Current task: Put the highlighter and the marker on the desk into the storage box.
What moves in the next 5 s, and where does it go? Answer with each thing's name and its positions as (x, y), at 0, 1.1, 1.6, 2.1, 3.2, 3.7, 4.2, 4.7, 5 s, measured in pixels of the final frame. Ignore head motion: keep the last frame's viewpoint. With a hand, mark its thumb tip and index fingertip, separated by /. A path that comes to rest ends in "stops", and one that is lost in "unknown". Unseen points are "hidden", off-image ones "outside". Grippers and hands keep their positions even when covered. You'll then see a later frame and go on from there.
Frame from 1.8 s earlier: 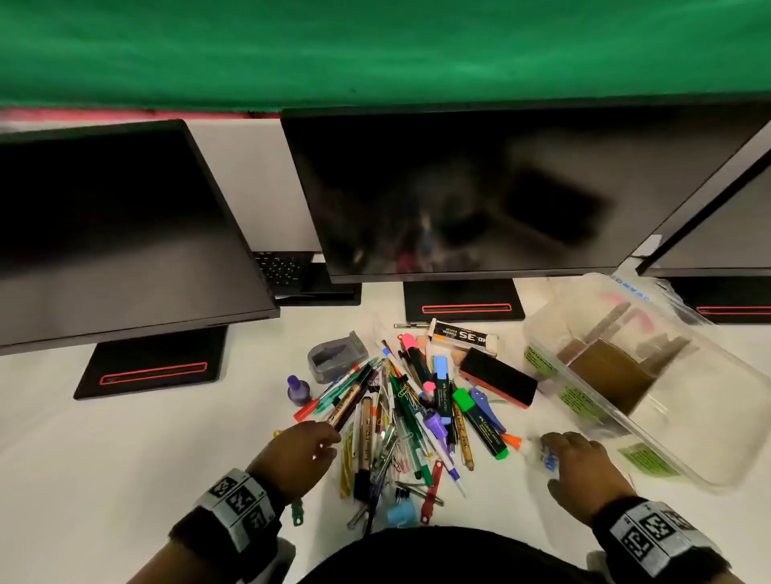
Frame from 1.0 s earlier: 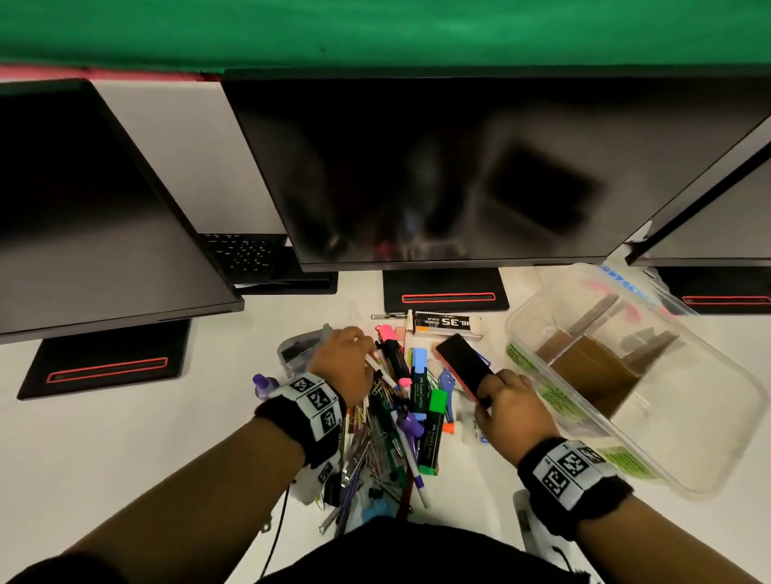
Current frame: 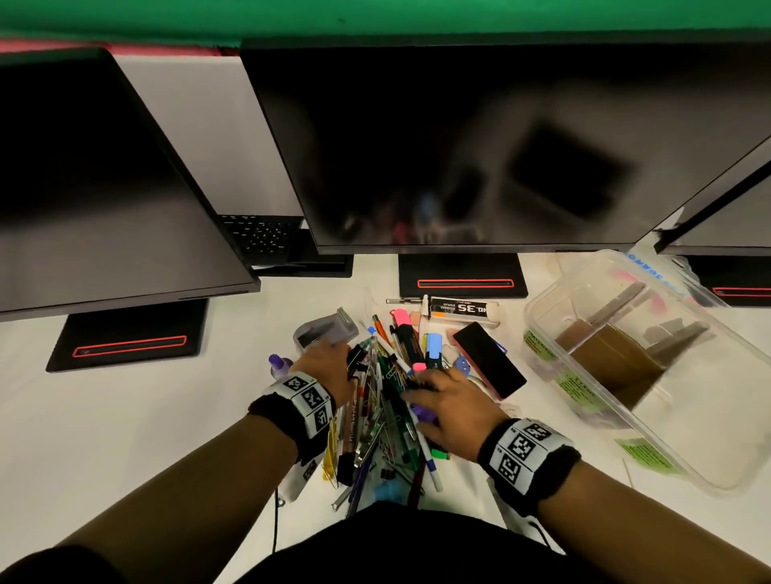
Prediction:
blue and pink highlighters: (420, 342) (428, 342) (422, 339) (394, 332) (528, 280) (555, 346) (589, 330) (574, 346) (565, 356)
bunch of assorted pens and markers: (358, 361) (357, 375) (352, 370) (349, 370) (359, 347) (355, 352) (364, 354) (343, 343) (332, 348)
left hand: (358, 375)/(345, 353) (362, 393)/(349, 380) (358, 384)/(344, 364) (350, 385)/(342, 383) (361, 359)/(358, 358) (361, 361)/(355, 352) (373, 353)/(365, 367) (361, 350)/(351, 341) (337, 370)/(331, 349)
right hand: (416, 421)/(401, 392) (449, 391)/(448, 376) (435, 359)/(450, 343) (404, 351)/(410, 322) (521, 310)/(534, 295) (554, 381)/(561, 368) (571, 356)/(575, 358) (506, 326)/(500, 310) (446, 362)/(447, 360)

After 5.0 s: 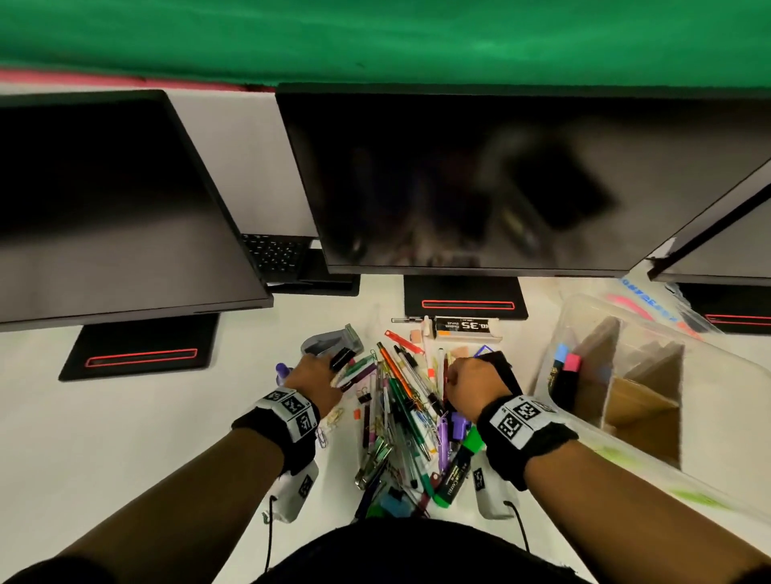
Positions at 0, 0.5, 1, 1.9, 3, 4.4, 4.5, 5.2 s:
clear plastic storage box with dividers: (666, 412) (666, 412) (666, 412) (666, 412) (666, 412) (666, 412) (666, 412) (654, 392)
bunch of assorted pens and markers: (340, 364) (351, 371) (354, 376) (363, 353) (336, 385) (464, 371) (479, 370) (525, 369)
small bunch of red and black pens: hidden hidden (436, 372) (425, 357) (408, 359) (588, 379) (583, 377) (580, 380)
left hand: (343, 386)/(338, 365) (334, 380)/(336, 360) (352, 384)/(345, 376) (369, 374)/(363, 374) (365, 382)/(356, 377) (516, 366)/(483, 364) (534, 367)/(492, 363) (559, 358)/(542, 362)
right hand: (450, 380)/(450, 378) (445, 377)/(450, 370) (440, 383)/(445, 371) (428, 375)/(440, 357) (414, 369)/(421, 364) (570, 364)/(568, 371) (565, 362)/(565, 370) (611, 437)/(600, 400)

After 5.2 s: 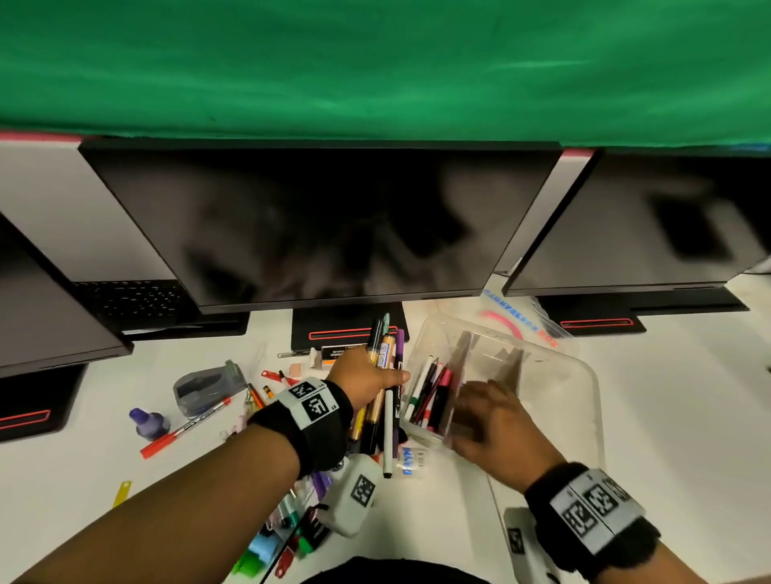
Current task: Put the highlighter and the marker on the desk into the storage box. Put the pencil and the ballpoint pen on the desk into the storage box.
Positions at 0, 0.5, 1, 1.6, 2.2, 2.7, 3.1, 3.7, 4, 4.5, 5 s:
clear plastic storage box with dividers: (506, 395) (487, 417) (479, 415) (480, 403) (478, 410) stops
bunch of assorted pens and markers: (381, 388) (408, 392) (415, 418) (406, 410) stops
red and white pen: (183, 429) (183, 429) (183, 429) (183, 429) (183, 429) (183, 429) (183, 429) (204, 412) (212, 412) (227, 412) (249, 420)
left hand: (407, 374)/(391, 379) (430, 382)/(410, 373) (424, 397)/(415, 356) (311, 403)/(319, 393) (211, 459)/(227, 443) (229, 463)/(217, 452) (229, 471)/(221, 449) (193, 420)/(204, 405) (185, 423)/(198, 408) (211, 429)/(215, 423) (232, 445)/(234, 432)
right hand: (442, 441)/(445, 407) (459, 498)/(435, 479) (457, 496)/(437, 483) (415, 432)/(420, 419) (330, 453)/(330, 449) (327, 452)/(332, 445) (320, 432)/(326, 424) (290, 414)/(298, 395) (297, 416)/(306, 403) (278, 414)/(287, 409) (277, 433)/(295, 427)

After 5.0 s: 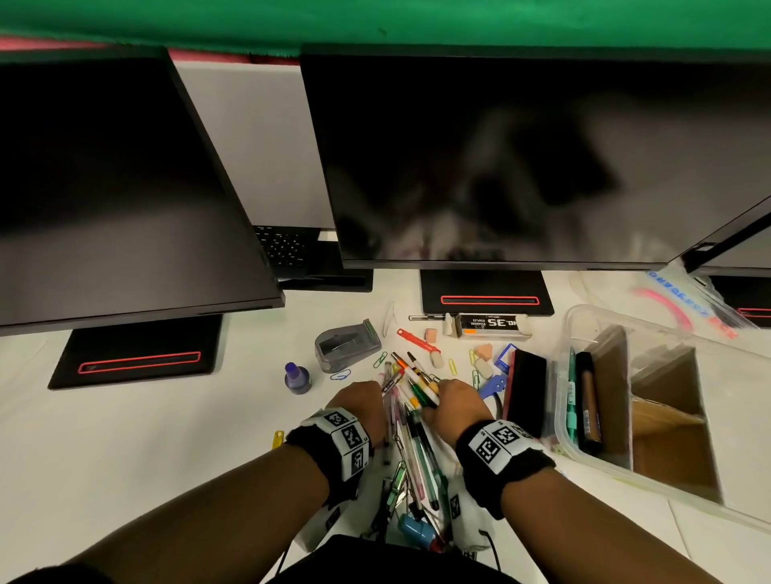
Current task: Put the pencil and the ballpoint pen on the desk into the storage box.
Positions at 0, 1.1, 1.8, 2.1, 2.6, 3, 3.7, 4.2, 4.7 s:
bunch of orange pencils and pens: (417, 385) (416, 383) (472, 369) (583, 362) (587, 388) (573, 389) stops
red and white pen: (389, 384) (374, 386) (389, 388) (382, 369) (498, 355) (578, 342) (607, 400) stops
left hand: (377, 408)/(373, 394) (376, 415)/(366, 411) (379, 413)/(370, 398) (386, 395)/(370, 388) (505, 379)/(501, 392) (587, 367)/(587, 372) (571, 388)/(572, 357) (550, 393)/(531, 361) (409, 453)/(410, 428)
right hand: (422, 403)/(437, 398) (425, 404)/(433, 393) (461, 371)/(465, 356) (566, 352)/(563, 355) (583, 370)/(585, 378) (646, 391)/(638, 384) (617, 367)/(601, 362) (582, 385)/(572, 363) (482, 467)/(462, 453)

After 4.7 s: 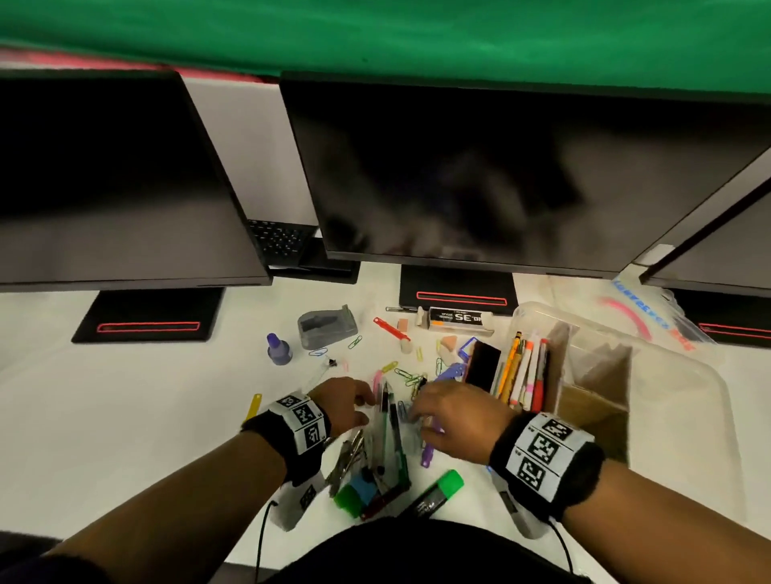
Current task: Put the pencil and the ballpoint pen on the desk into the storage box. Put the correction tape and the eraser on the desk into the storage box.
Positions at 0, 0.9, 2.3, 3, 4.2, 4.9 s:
green highlighter: (434, 495) (434, 495) (434, 495) (434, 495) (435, 420) (523, 371)
bunch of pink and green pens: (390, 427) (391, 400) (403, 344) (483, 336) (422, 373) (553, 369)
left hand: (367, 419)/(372, 401) (356, 489)/(374, 441) (286, 392)/(299, 382) (316, 405)/(311, 406) (381, 354)/(388, 357) (534, 358)/(532, 326)
right hand: (419, 427)/(406, 416) (401, 417)/(391, 395) (410, 365)/(400, 334) (478, 340)/(485, 305) (417, 404)/(427, 387) (535, 357)/(532, 361)

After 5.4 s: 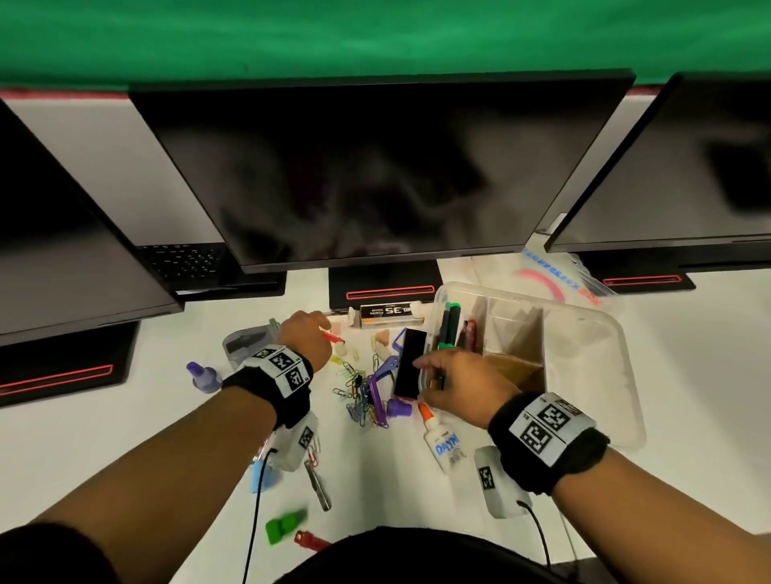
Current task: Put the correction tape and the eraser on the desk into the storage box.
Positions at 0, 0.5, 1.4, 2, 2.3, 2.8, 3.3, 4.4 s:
grey tape dispenser: (249, 342) (267, 337) (438, 337) (565, 327) (571, 351) hidden hidden hidden
left hand: (324, 340)/(329, 325) (259, 359)/(251, 334) (425, 363)/(448, 298) (442, 354)/(440, 311) (436, 354)/(435, 314) (434, 357)/(437, 315) (385, 328)/(388, 311) (376, 332)/(374, 310)
right hand: (420, 392)/(411, 357) (414, 392)/(424, 332) (435, 365)/(436, 325) (555, 340)/(582, 347) (565, 352)/(579, 368) (547, 383)/(550, 398) (513, 360)/(527, 370) (532, 361)/(533, 364)

